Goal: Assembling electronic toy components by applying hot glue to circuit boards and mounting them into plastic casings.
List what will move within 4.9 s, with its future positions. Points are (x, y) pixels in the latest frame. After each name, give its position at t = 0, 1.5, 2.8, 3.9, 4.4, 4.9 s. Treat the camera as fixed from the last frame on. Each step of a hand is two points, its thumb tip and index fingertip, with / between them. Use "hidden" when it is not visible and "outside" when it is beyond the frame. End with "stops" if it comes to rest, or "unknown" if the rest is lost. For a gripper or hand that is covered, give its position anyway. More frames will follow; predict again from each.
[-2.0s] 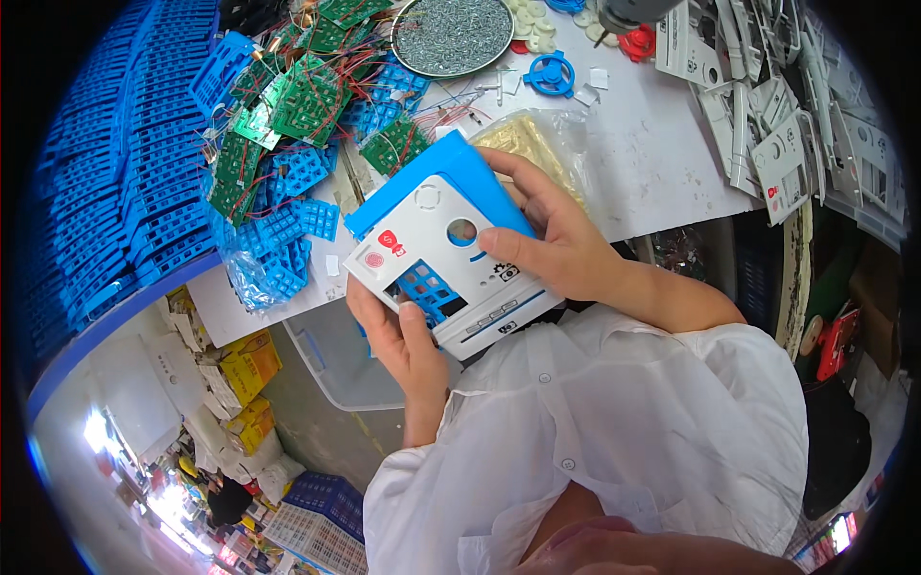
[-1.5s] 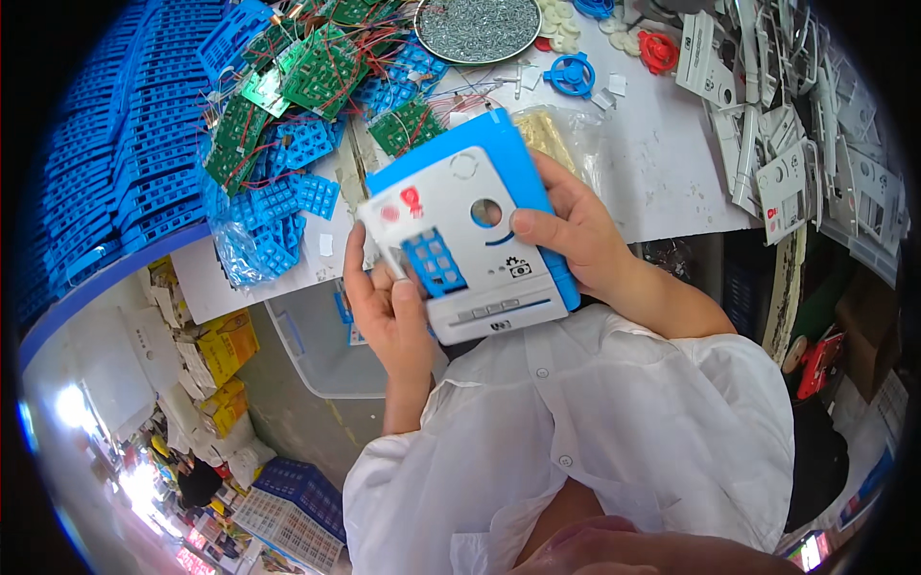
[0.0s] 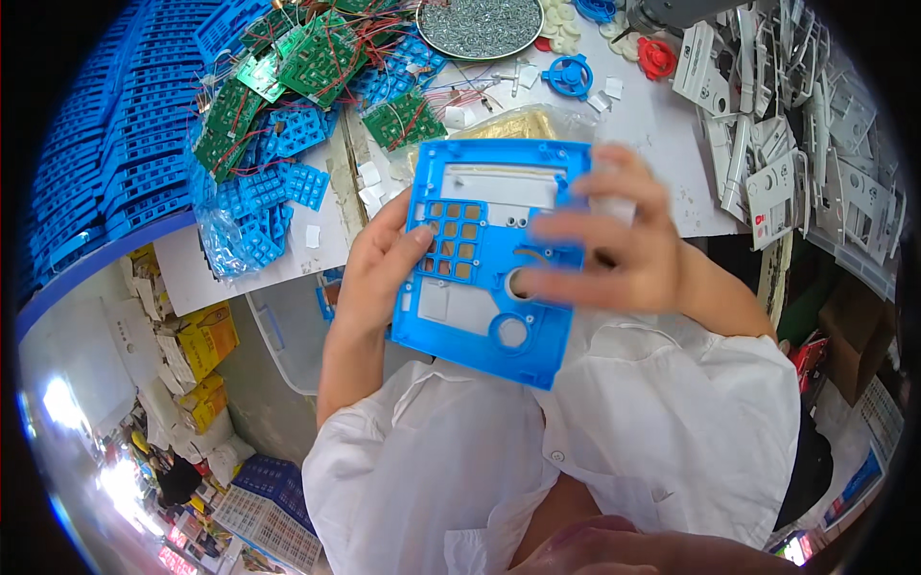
blue plastic toy casing: (492, 259) (494, 202) (495, 202) (489, 201) stops
white printed faceplate: (489, 250) (493, 196) (495, 195) (484, 175) (483, 172) (491, 171)
left hand: (429, 231)/(442, 185) (448, 215)/(408, 171) (462, 227)/(474, 195) (502, 256)/(524, 226) stops
right hand: (566, 271)/(544, 262) (545, 185)/(532, 127) (614, 72)/(600, 56) (545, 210)/(547, 202) (545, 206)/(546, 194) (566, 244)/(553, 217)

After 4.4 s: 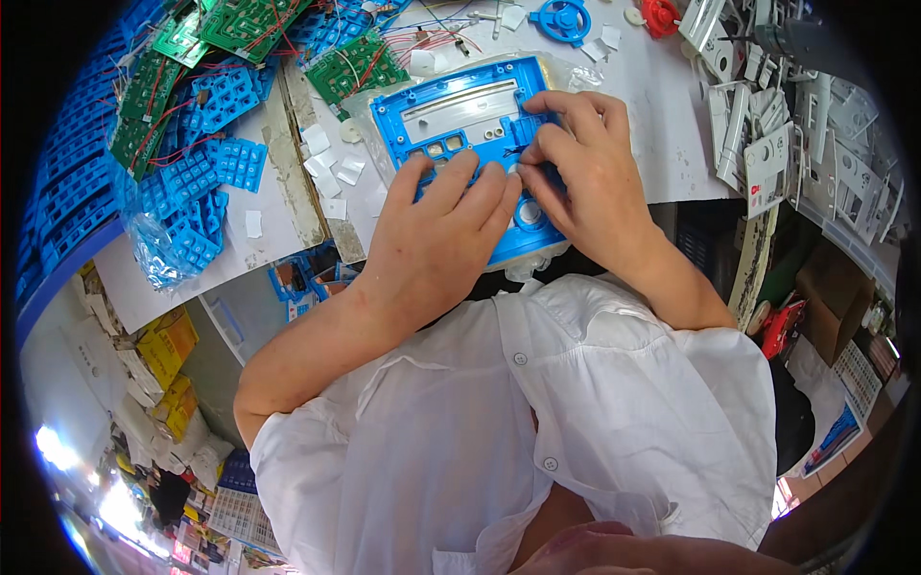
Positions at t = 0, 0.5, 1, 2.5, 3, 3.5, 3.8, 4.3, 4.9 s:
blue plastic toy casing: (472, 160) (478, 155) (480, 153) (480, 154) (481, 159) (497, 157) (497, 157) (487, 158) (485, 155)
white printed faceplate: (466, 126) (476, 126) (476, 118) (478, 121) (474, 123) (495, 148) (495, 148) (483, 128) (481, 129)
gray electric screwdriver: hidden hidden hidden hidden hidden (769, 16) (757, 43) (797, 284) (800, 251)
left hand: (485, 221)/(512, 181) (482, 221)/(512, 184) (470, 204)/(500, 176) (477, 215)/(510, 185) (484, 216)/(513, 186) outside outside (547, 249)/(550, 233) (531, 253)/(519, 192)
right hand: (535, 166)/(538, 153) (559, 211)/(548, 180) (542, 238)/(528, 186) (554, 209)/(546, 180) (640, 155)/(629, 115) unknown

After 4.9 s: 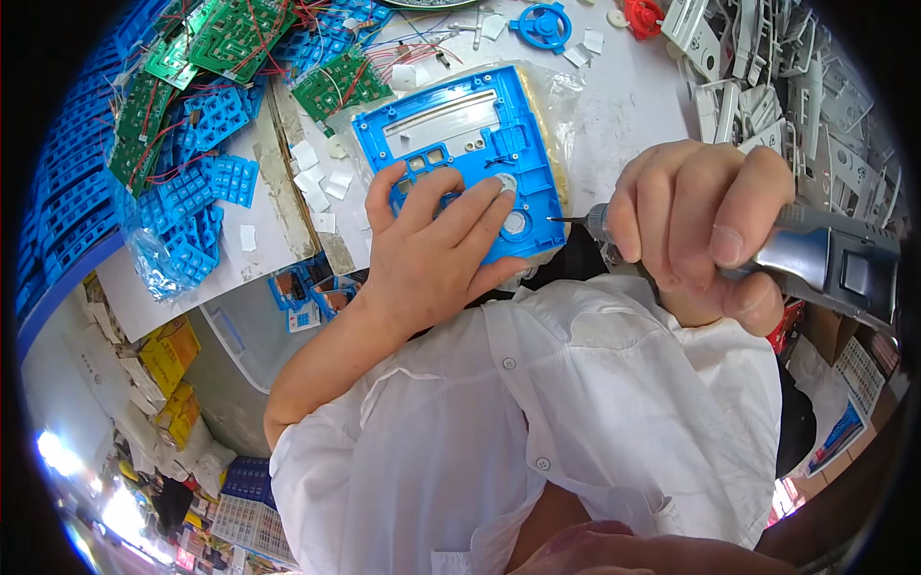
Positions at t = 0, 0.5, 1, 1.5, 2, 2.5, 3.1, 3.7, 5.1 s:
white printed faceplate: (458, 142) (457, 142) (456, 134) (450, 132) (454, 152) (454, 152) (454, 152) (457, 232) (449, 130)
gray electric screwdriver: (777, 250) (767, 238) (724, 207) (673, 264) (807, 51) hidden hidden hidden hidden
blue button keypad: (233, 180) (233, 180) (233, 180) (233, 180) (233, 180) (200, 196) (413, 213) (408, 202) (413, 194)
left hand: (514, 261)/(500, 202) (498, 256)/(503, 200) (487, 244)/(490, 214) (497, 246)/(495, 210) (424, 229)/(419, 198) (237, 191)/(228, 188) (366, 260)/(341, 220) (400, 257)/(411, 228) (407, 255)/(416, 230)
right hand: (755, 344)/(728, 260) (736, 323)/(706, 243) (620, 247)/(597, 180) (516, 246)/(537, 230) unknown

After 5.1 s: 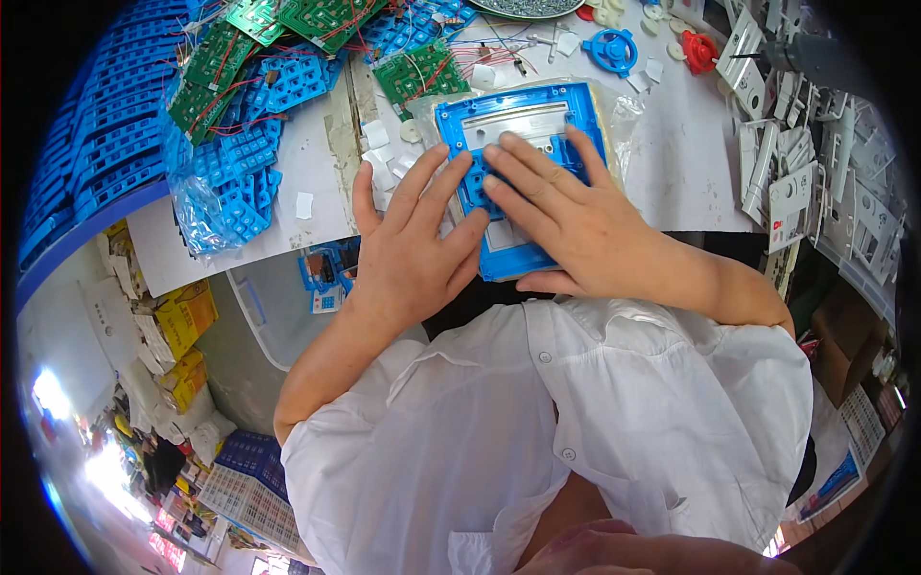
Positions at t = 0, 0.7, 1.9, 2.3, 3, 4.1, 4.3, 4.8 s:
white printed faceplate: (522, 132) (524, 147) (530, 145) (531, 243) stops
blue button keypad: (489, 184) (507, 193) stops
wired green and brown circuit board: hidden (276, 15) outside hidden (444, 127) (389, 149) (403, 158) (451, 229)
left hand: (463, 244)/(478, 221) (306, 36)/(292, 54) (179, 30)/(176, 38) unknown
right hand: (527, 282)/(497, 186) (557, 279)/(537, 205) (566, 250)/(556, 229) (544, 189)/(536, 173) (482, 85)/(445, 103) (481, 156)/(469, 126) (463, 147)/(456, 139) (701, 355)/(677, 304)

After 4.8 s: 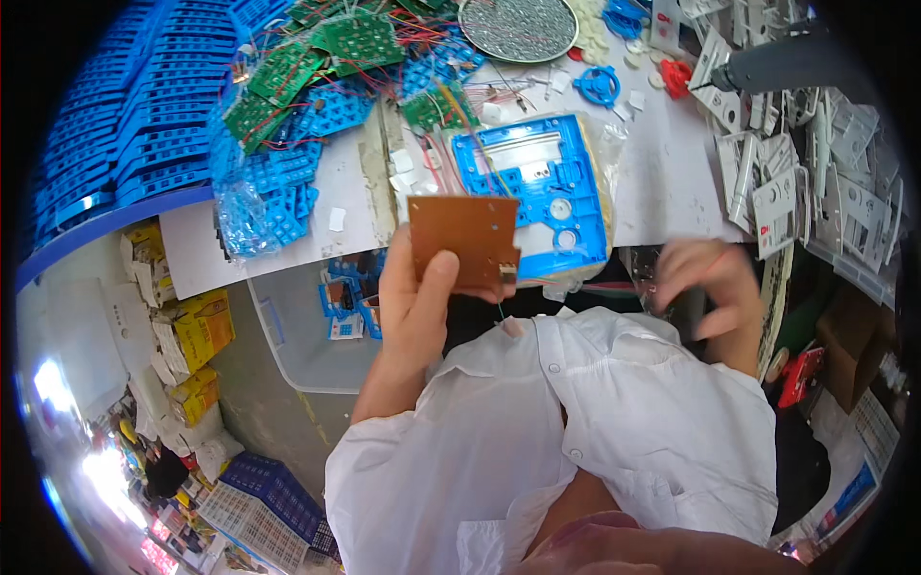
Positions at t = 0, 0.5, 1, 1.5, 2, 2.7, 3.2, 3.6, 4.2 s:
white printed faceplate: (528, 171) (528, 171) (528, 171) (528, 171) (528, 171) (522, 154) stops
gray electric screwdriver: (792, 63) (792, 63) (792, 63) (792, 63) (792, 63) (792, 63) (792, 63) (792, 63) (772, 165)
wired green and brown circuit board: (463, 244) (545, 261) (525, 203) (517, 205) (511, 202) (503, 205) (499, 206) (506, 205) (510, 209)
left hand: (445, 253)/(455, 216) (521, 324)/(519, 274) (508, 323)/(506, 259) (512, 341)/(519, 284) (509, 288)/(499, 231) (493, 268)/(486, 213) (511, 35)/(499, 32) (524, 1)/(511, 3) (541, 200)/(549, 190)
right hand: (691, 345)/(665, 300) (568, 250)/(561, 239) (527, 195)/(526, 181) (521, 189)/(522, 170) (534, 173)/(530, 151) (533, 263)/(524, 211) (524, 275)/(519, 211) (857, 174)/(866, 140) (752, 240)/(692, 142)

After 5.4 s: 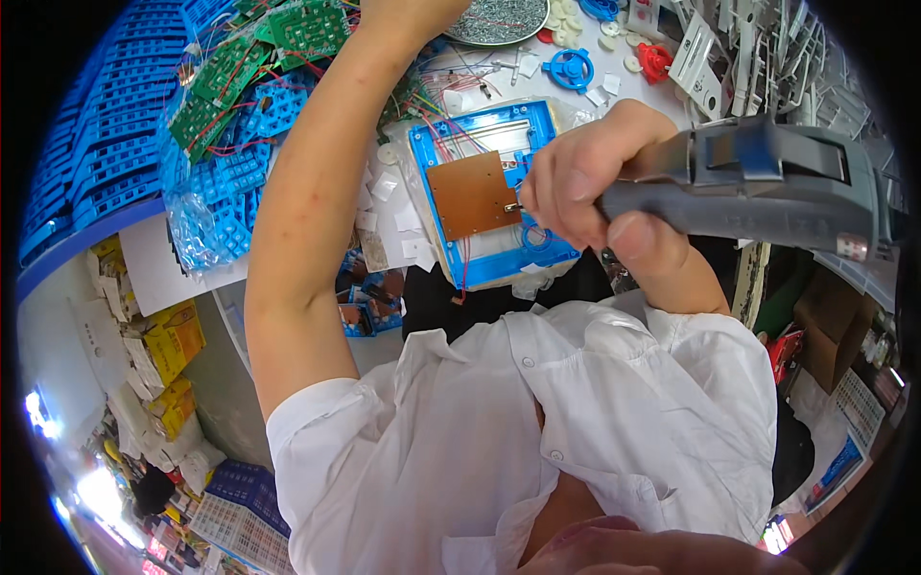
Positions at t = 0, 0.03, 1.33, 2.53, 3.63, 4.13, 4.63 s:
white printed faceplate: (486, 144) (486, 144) (481, 146) (475, 146) (495, 241) (495, 239) (487, 147)
gray electric screwdriver: (727, 187) (719, 189) (678, 248) (647, 180) (567, 130) (579, 72) (754, 140)
wired green and brown circuit board: (472, 196) (472, 196) (452, 205) (455, 198) (447, 210) (450, 206) (471, 203)
left hand: outside outside (479, 244)/(478, 230) (469, 224)/(457, 225) (465, 244)/(453, 226) (461, 255)/(457, 226) (443, 223)/(447, 188)
right hand: (618, 247)/(584, 174) (604, 251)/(573, 183) (623, 336)/(544, 254) (493, 210)/(508, 175) (418, 216)/(423, 172) (519, 134)/(432, 105) (743, 163)/(674, 93)

